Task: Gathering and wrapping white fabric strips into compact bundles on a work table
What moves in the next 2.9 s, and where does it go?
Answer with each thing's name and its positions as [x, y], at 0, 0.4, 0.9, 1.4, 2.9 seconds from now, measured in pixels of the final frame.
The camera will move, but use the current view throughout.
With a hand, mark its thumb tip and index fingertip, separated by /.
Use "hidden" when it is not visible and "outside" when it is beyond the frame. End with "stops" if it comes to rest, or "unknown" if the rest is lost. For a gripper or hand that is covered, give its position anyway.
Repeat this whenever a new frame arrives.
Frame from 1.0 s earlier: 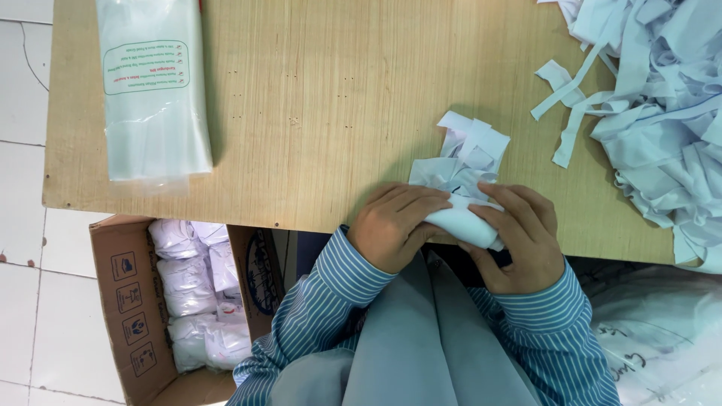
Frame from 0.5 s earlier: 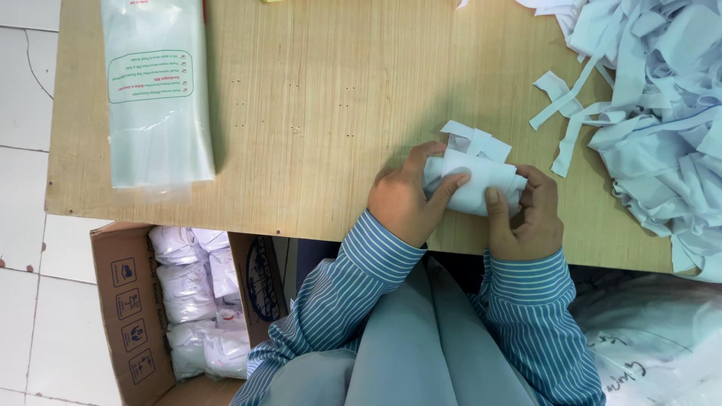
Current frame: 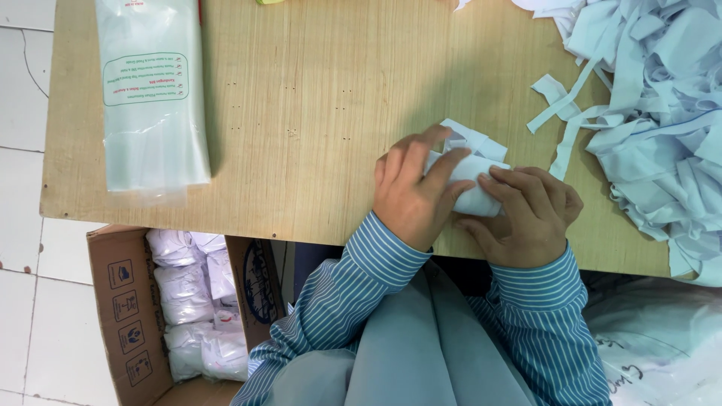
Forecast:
white fabric strip bundle: [472, 178] [476, 170] [484, 130] [471, 142] [463, 152]
left hand: [475, 180]/[462, 155] [467, 192]/[470, 153] [487, 129]/[442, 94] [470, 162]/[443, 137] [479, 178]/[477, 153]
right hand: [456, 214]/[482, 177] [473, 194]/[497, 161] [508, 127]/[516, 121] [494, 161]/[511, 153] [488, 158]/[490, 153]

